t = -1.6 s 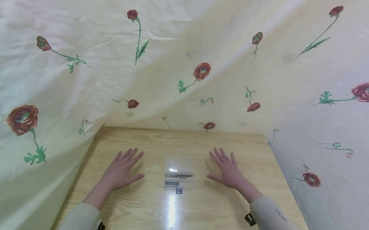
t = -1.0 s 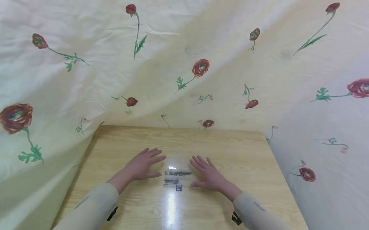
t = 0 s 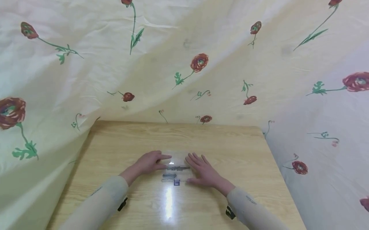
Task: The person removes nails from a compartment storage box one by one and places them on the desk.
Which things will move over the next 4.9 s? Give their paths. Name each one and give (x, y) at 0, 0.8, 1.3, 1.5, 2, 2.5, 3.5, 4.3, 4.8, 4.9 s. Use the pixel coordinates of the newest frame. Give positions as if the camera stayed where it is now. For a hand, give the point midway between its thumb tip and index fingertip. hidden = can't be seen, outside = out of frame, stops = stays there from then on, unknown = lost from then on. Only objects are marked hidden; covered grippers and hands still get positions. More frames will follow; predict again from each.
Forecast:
thin black nail: hidden hidden hidden hidden hidden hidden (176, 166) (174, 164) (155, 154) (151, 152)
left hand: (175, 163) (176, 169) (177, 169) (177, 169) (176, 169) (176, 170) (173, 168) (173, 165) (155, 154) (151, 152)

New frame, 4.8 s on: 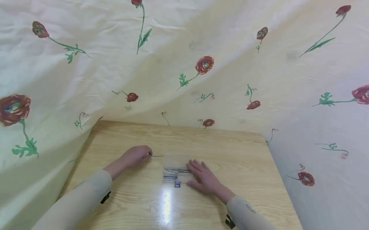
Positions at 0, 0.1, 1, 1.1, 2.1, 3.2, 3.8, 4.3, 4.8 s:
thin black nail: (156, 156) (152, 154) (143, 147) (143, 146) hidden (145, 150) stops
left hand: (156, 156) (152, 154) (143, 148) (144, 147) (160, 148) (182, 167) (186, 174) stops

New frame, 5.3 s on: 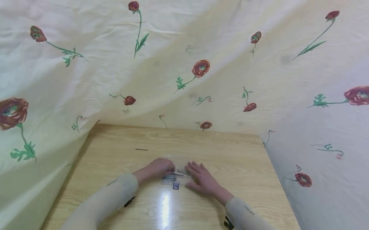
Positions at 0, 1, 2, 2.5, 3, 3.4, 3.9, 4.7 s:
thin black nail: (178, 174) (150, 153) (142, 154) (141, 152) (142, 152) stops
left hand: (179, 174) (152, 153) (144, 155) (144, 153) (145, 152) (145, 151) (155, 154) (181, 171)

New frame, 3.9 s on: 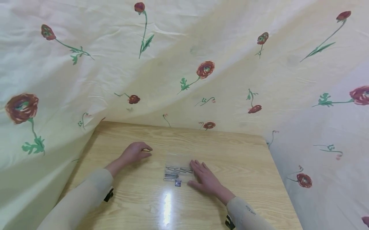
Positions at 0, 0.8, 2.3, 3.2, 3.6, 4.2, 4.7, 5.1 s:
thin black nail: hidden hidden hidden (183, 176) (173, 167) (157, 162) (145, 159) (145, 159)
left hand: (157, 153) (183, 171) (184, 172) (185, 175) (174, 166) (149, 160) stops

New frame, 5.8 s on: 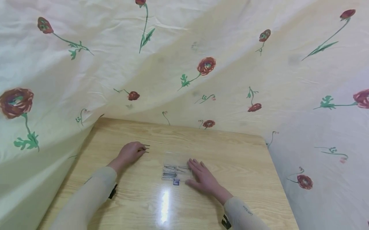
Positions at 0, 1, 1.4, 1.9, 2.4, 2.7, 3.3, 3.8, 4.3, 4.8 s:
thin black nail: hidden hidden hidden hidden hidden hidden hidden (182, 171) (181, 169) (161, 159)
left hand: (151, 151) (171, 157) (180, 165) (182, 165) (183, 169) (183, 170) (182, 171) (181, 170) (181, 168) (161, 158)

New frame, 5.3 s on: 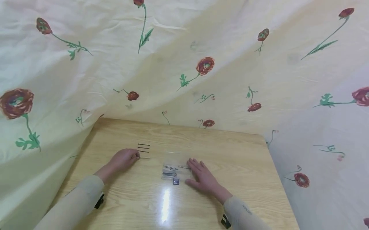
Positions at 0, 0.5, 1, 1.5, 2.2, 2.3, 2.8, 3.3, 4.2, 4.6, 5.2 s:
left hand: (145, 159) (144, 155) (144, 154) (144, 155) (154, 157) (159, 158) (176, 164) (178, 170) (178, 170) (177, 169) (177, 167)

